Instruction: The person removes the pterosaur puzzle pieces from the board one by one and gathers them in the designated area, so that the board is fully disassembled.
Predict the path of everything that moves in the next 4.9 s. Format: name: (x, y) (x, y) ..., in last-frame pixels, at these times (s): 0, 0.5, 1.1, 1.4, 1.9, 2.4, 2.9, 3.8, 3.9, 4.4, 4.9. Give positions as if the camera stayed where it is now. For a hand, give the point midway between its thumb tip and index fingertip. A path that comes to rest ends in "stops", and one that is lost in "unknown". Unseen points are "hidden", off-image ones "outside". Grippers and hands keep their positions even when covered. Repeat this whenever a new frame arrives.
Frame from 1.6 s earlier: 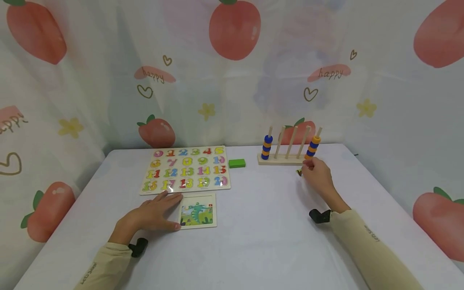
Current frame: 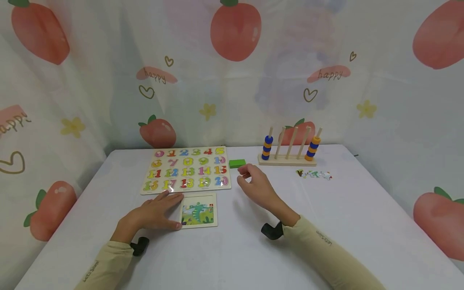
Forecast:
pale blue jigsaw piece: (188, 209) (188, 209) (188, 209) (188, 209) (188, 209) (188, 209) (187, 209) (190, 204) (193, 202) (209, 197) (224, 191)
right hand: (246, 174) (225, 183) (207, 193) (201, 200) (197, 210) (198, 212) (197, 209) (202, 200) (204, 198) (221, 193) (235, 187)

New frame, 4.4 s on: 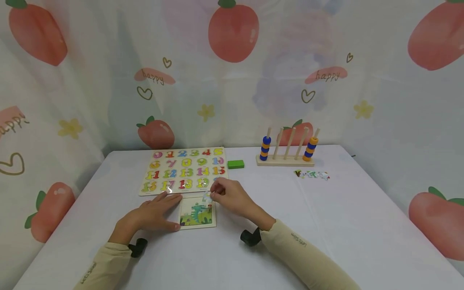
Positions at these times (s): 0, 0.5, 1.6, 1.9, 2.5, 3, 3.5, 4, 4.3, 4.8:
pale blue jigsaw piece: (207, 197) (222, 192) (264, 180) (275, 175) (293, 173) (299, 178) (302, 183) (305, 183) stops
right hand: (219, 193) (234, 187) (275, 175) (286, 170) (303, 168) (310, 173) (314, 179) (316, 180) (317, 178) (309, 173)

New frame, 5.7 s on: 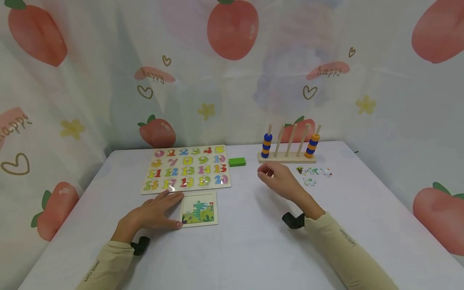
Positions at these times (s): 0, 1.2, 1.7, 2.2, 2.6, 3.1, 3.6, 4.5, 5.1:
teal jigsaw piece: (199, 207) (199, 207) (199, 207) (199, 207) (199, 207) (198, 208) (197, 207) (198, 204) (210, 200)
right hand: (266, 173) (224, 193) (211, 202) (207, 205) (206, 205) (206, 207) (204, 206) (206, 197) (219, 194)

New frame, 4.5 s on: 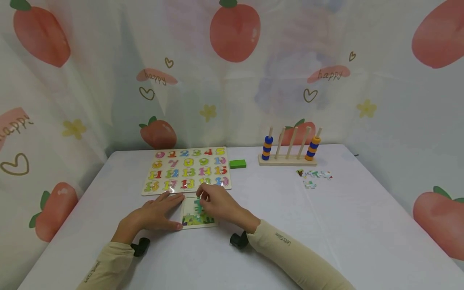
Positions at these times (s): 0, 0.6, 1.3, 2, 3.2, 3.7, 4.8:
teal jigsaw piece: (199, 205) (211, 201) (228, 195) (248, 189) (291, 171) (306, 171) (319, 179)
right hand: (207, 198) (220, 195) (236, 188) (256, 183) (299, 165) (317, 165) (330, 174)

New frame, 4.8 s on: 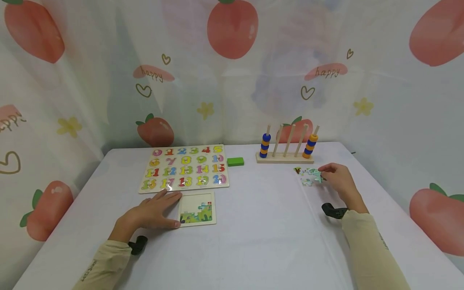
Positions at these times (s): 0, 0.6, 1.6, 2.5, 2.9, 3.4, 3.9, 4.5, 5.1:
right hand: (328, 172) (328, 177) (321, 167) (281, 161) (259, 166) (236, 178) (220, 190) (213, 205) (213, 209)

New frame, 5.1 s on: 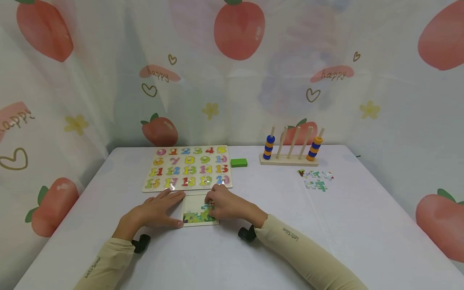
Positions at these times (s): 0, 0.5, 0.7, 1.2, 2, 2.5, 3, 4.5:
blue-green jigsaw piece with red mark: (210, 206) (207, 206) (205, 208) (204, 203) (219, 196) (238, 191) (257, 187) (315, 180)
right hand: (216, 209) (215, 208) (214, 210) (213, 207) (228, 199) (247, 189) (265, 183) (321, 174)

